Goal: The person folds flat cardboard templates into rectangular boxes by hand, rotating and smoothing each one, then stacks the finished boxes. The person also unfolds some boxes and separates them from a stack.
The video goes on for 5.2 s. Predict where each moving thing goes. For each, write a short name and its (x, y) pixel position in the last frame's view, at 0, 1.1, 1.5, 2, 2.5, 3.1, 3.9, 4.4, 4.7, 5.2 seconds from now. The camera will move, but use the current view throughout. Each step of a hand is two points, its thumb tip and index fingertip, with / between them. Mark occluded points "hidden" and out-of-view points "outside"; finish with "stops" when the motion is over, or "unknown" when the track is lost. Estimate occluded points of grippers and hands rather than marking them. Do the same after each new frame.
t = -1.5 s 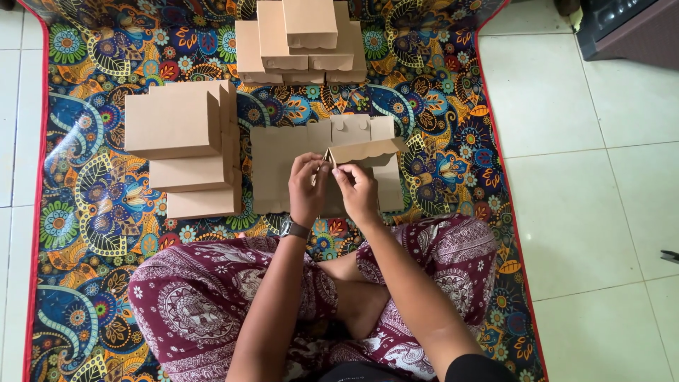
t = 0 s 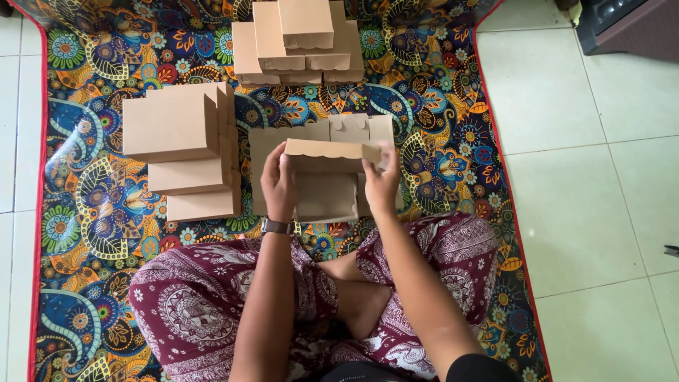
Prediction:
small brown cardboard box: (328, 178) (312, 168) (314, 168) (313, 168) (310, 167) (307, 168) (308, 167) (331, 160) (338, 172) (334, 175)
left hand: (286, 156)/(289, 144) (328, 170)/(329, 166) (328, 172)/(329, 164) (329, 172)/(328, 163) (334, 175)/(326, 159) (353, 185)/(332, 162) (322, 172)/(297, 150) (296, 158)/(258, 128) (301, 169)/(300, 131) (293, 173)/(298, 149)
right hand: (363, 158)/(379, 146) (338, 167)/(338, 166) (338, 167)/(338, 168) (336, 168)/(336, 167) (338, 165)/(338, 162) (337, 165)/(339, 162) (349, 169)/(354, 158) (376, 149)/(383, 133) (379, 153)/(384, 122) (366, 162)/(364, 140)

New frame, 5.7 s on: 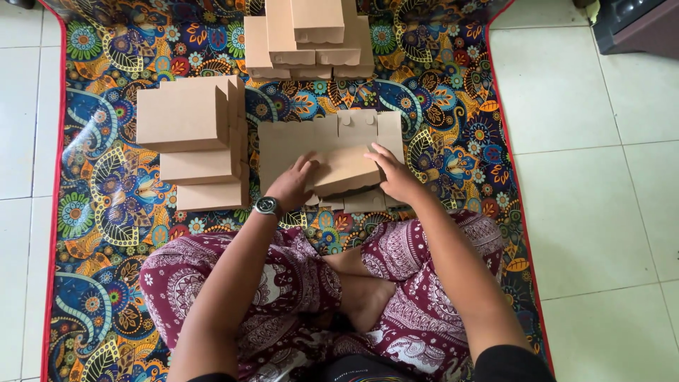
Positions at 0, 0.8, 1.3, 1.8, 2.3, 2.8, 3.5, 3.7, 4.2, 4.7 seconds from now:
small brown cardboard box: (345, 173) (338, 161) (333, 165) (338, 166) (330, 171) (331, 162) (327, 161) (329, 160) stops
left hand: (311, 193)/(316, 163) (308, 166)/(303, 156) (303, 163)/(300, 150) (307, 163)/(308, 153) (299, 164)/(297, 156) (342, 187)/(323, 164) (339, 180)/(318, 162) (342, 182)/(322, 161) (344, 183)/(331, 161) (342, 182)/(331, 166)
right hand: (387, 182)/(365, 153) (362, 173)/(369, 148) (350, 180)/(358, 158) (355, 174)/(363, 166) (346, 185)/(353, 171) (348, 181)/(356, 176) (347, 178)/(350, 173) (352, 176)/(355, 159) (346, 180)/(352, 155) (345, 180)/(351, 157)

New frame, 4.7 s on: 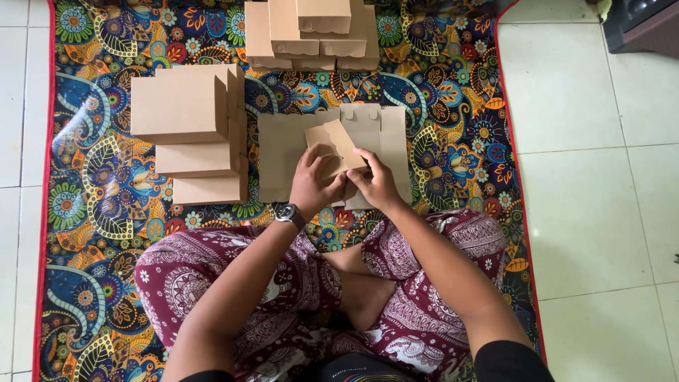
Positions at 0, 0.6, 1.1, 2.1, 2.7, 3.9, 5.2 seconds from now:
small brown cardboard box: (336, 152) (332, 148) (341, 149) (395, 96) (434, 92) (427, 86) (425, 87)
left hand: (344, 175)/(333, 158) (347, 172)/(336, 153) (356, 192)/(340, 143) (355, 208)/(349, 165) (346, 218)/(353, 184) (337, 218)/(349, 188) (332, 215)/(346, 186)
right hand: (347, 173)/(355, 150) (349, 170)/(350, 145) (337, 185)/(363, 142) (415, 110)/(430, 102) (439, 98)/(446, 87) (401, 110)/(418, 93) (400, 111)/(416, 93)

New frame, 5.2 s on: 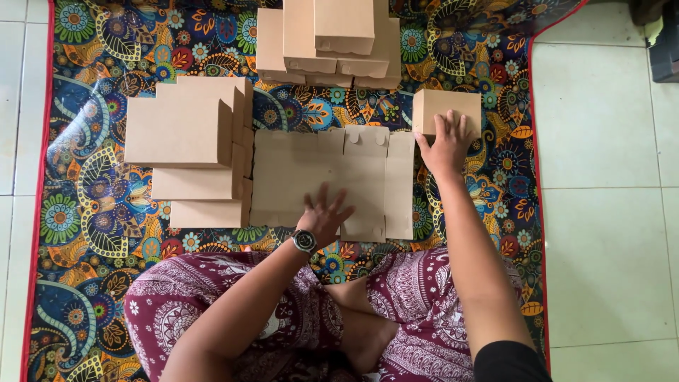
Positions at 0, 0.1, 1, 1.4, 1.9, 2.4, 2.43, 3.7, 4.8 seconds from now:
left hand: (334, 237)/(351, 207) (334, 237)/(350, 208) (334, 235)/(350, 207) (335, 239)/(346, 206) (328, 233)/(330, 218) (321, 195)/(324, 193) (321, 195)/(325, 192) (340, 246)/(333, 236) (351, 259)/(357, 225)
right hand: (416, 133)/(436, 115) (416, 133)/(436, 115) (415, 133)/(435, 117) (416, 134)/(436, 116) (423, 135)/(434, 113) (367, 188)/(372, 160) (361, 205)/(364, 167) (356, 217)/(354, 221) (364, 206)/(363, 201)

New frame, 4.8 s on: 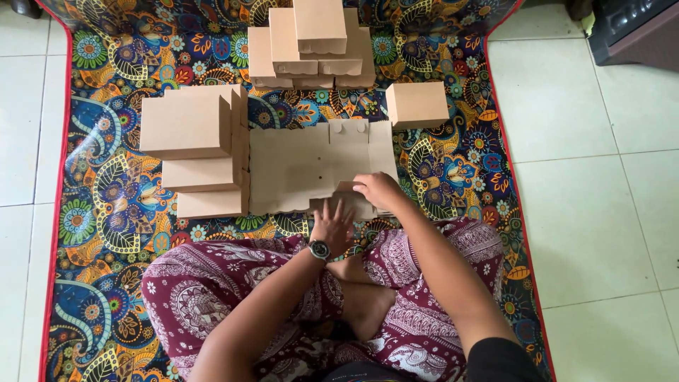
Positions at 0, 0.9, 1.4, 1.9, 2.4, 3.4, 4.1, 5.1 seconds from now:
die-cut cardboard box template: (323, 169) (348, 166) (337, 161) (338, 164) (342, 155) (332, 170) (332, 169) (338, 202)
left hand: (349, 241)/(352, 210) (320, 176)/(324, 190) (311, 175)/(315, 180) (320, 179)/(320, 187) (324, 191)/(318, 187) (321, 189)/(319, 173) (319, 176)/(317, 171) (313, 182)/(317, 172)
right hand: (356, 187)/(354, 185) (326, 195)/(329, 196) (403, 152)/(397, 154) (361, 178)/(362, 186) (365, 171)/(363, 180) (368, 185)/(358, 166) (353, 176)/(353, 172) (358, 178)/(357, 168)

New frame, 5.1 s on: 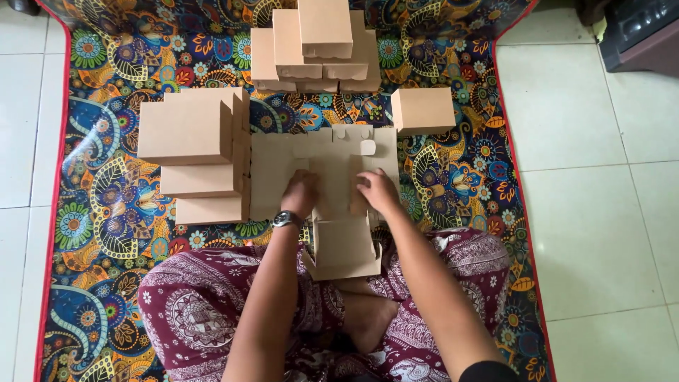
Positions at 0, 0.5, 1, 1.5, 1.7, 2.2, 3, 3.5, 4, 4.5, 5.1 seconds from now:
die-cut cardboard box template: (338, 209) (337, 213) (338, 214) (337, 204) (334, 183) (328, 184) (331, 170) (327, 167) stops
left hand: (314, 189)/(318, 179) (319, 198)/(294, 162) (327, 199)/(314, 164) (313, 185)/(308, 157) (292, 167)/(281, 136) (347, 268)/(340, 230) (310, 214)/(317, 204) (314, 227)/(312, 222) (315, 209)/(308, 193) (315, 201)/(301, 176) (300, 171)/(253, 168)
right hand: (359, 186)/(358, 176) (360, 191)/(378, 155) (351, 186)/(352, 155) (370, 180)/(368, 152) (377, 158)/(385, 131) (354, 233)/(347, 221) (353, 214)/(353, 204) (357, 218)/(359, 216) (356, 199)/(343, 189) (352, 230)/(344, 194) (354, 186)/(357, 180)

